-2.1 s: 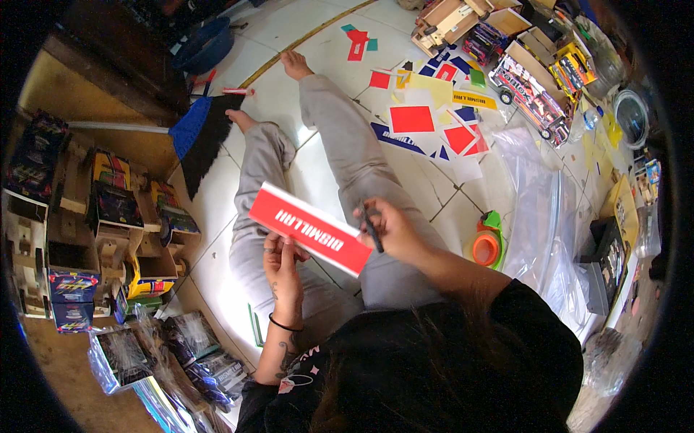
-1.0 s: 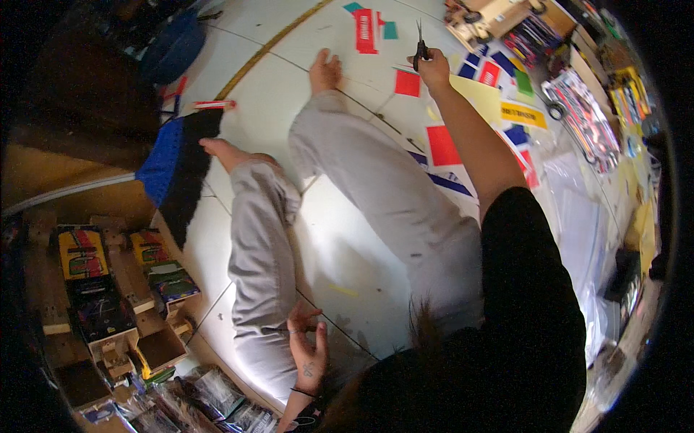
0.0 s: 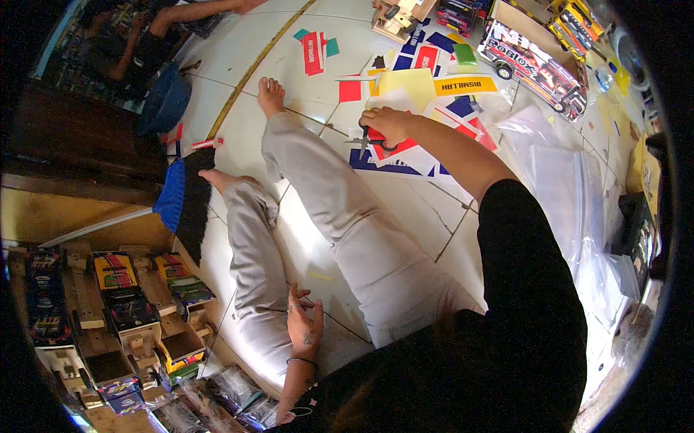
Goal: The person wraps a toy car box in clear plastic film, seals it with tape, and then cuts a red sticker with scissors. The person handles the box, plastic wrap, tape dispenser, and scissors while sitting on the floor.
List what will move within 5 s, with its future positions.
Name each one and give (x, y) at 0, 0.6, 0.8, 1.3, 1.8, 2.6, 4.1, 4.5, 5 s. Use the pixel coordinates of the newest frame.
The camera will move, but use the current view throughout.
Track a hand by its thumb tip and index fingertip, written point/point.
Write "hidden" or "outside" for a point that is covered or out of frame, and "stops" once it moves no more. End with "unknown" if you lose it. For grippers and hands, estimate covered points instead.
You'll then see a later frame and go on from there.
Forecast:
black-handled scissors: (368, 140) (369, 113) (411, 86) (303, 314) (280, 292) (339, 284) (352, 309) (378, 352) (367, 353)
red rectangle sticker on white backing sheet: (391, 144) (400, 140) (368, 113) (267, 359) (282, 355) (262, 358) (280, 362) (260, 374) (265, 383)
left hand: (319, 303)/(293, 282) (319, 304)/(288, 283) (321, 301)/(278, 279) (277, 350)/(265, 332) (276, 348)/(286, 342) (288, 352)/(284, 341) (283, 360)/(277, 349) (269, 372)/(258, 362) (273, 381)/(262, 369)
right hand: (388, 152)/(364, 124) (382, 123)/(366, 103) (390, 111)/(391, 72) (291, 333)/(268, 291) (304, 306)/(272, 280) (325, 315)/(318, 275) (340, 325)/(331, 289) (381, 378)/(373, 355) (372, 380)/(369, 358)

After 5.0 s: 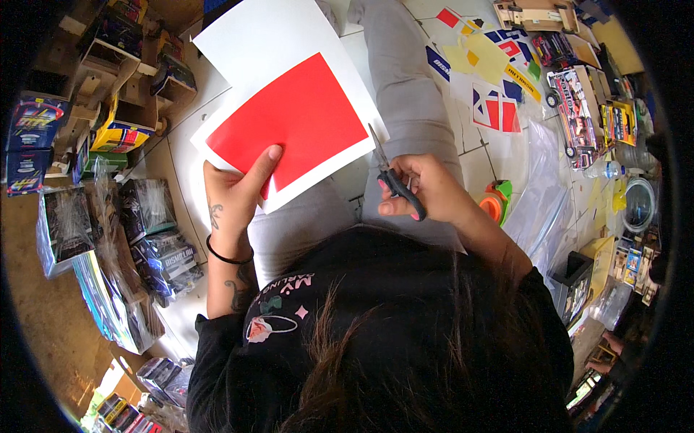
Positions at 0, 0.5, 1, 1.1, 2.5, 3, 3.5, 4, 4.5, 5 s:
red rectangle sticker on white backing sheet: (290, 126) (289, 123) (294, 127) (294, 127) (291, 125) (295, 126) (299, 129) (304, 134) (311, 139) (318, 142)
left hand: (276, 148)/(264, 132) (278, 149)/(263, 130) (283, 152)/(267, 131) (283, 156)/(269, 136) (274, 150)/(259, 129) (279, 152)/(261, 129) (285, 157)/(267, 132) (291, 161)/(274, 136) (297, 166)/(279, 139) (303, 170)/(288, 143)
right hand: (378, 215)/(385, 188) (377, 211)/(392, 189) (376, 210)/(392, 188) (377, 213)/(392, 191) (376, 216)/(390, 191) (376, 215)/(401, 194) (376, 213)/(401, 196) (373, 209)/(401, 195) (374, 205)/(399, 191) (376, 199)/(390, 183)

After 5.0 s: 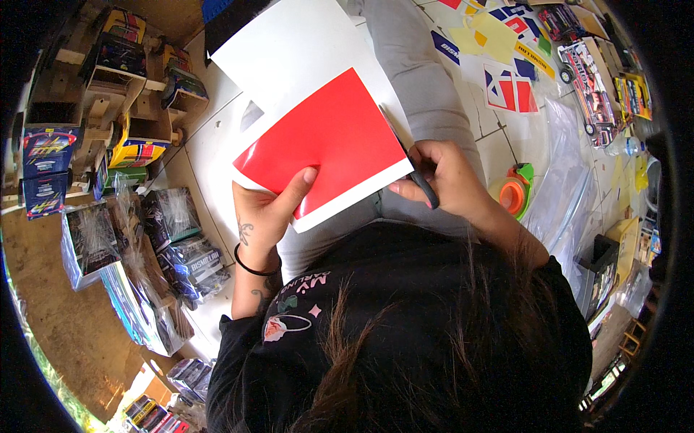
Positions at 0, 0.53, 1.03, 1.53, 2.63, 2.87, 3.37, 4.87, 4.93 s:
black-handled scissors: (411, 163) (413, 158) (414, 155) (415, 149) (417, 147) (417, 143) (479, 91) (390, 179) (394, 182)
red rectangle sticker on white backing sheet: (324, 141) (330, 144) (336, 148) (342, 153) (350, 163) (354, 169) (325, 175) (261, 106) (258, 105)
left hand: (312, 170)/(294, 145) (318, 171)/(303, 148) (321, 175)/(311, 153) (329, 181)/(321, 163) (335, 193)/(329, 173) (339, 196)/(333, 177) (311, 182)/(313, 163) (275, 125)/(270, 127) (272, 125)/(267, 126)
right hand: (391, 192)/(404, 175) (390, 187)/(404, 170) (394, 191)/(399, 162) (391, 181)/(392, 153) (390, 173)/(400, 160) (392, 168)/(400, 156) (455, 113)/(444, 82) (381, 214)/(392, 192) (386, 218)/(397, 194)

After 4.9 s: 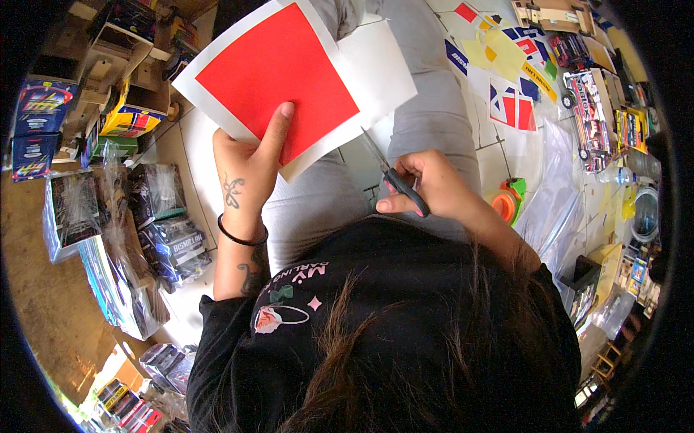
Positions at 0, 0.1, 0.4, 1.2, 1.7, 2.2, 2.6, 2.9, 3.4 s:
black-handled scissors: (393, 176) (397, 180) (395, 163) (394, 160) (394, 158) (394, 154) (393, 152) (392, 151) (401, 149)
red rectangle sticker on white backing sheet: (278, 83) (274, 81) (288, 88) (294, 90) (299, 96) (307, 99) (313, 103) (315, 106) (324, 116)
left hand: (289, 105)/(282, 106) (286, 104)/(279, 105) (300, 111)/(292, 110) (306, 115)/(296, 113) (312, 121)/(300, 116) (319, 121)/(311, 124) (322, 135)/(305, 117) (325, 137)/(310, 121) (327, 135)/(318, 148)
right hand: (380, 210)/(393, 189) (386, 214)/(397, 192) (378, 200)/(399, 187) (374, 195)/(397, 182) (372, 191)/(394, 179) (369, 185)/(391, 174) (364, 180)/(387, 169) (367, 178)/(381, 163) (390, 183)/(404, 175)

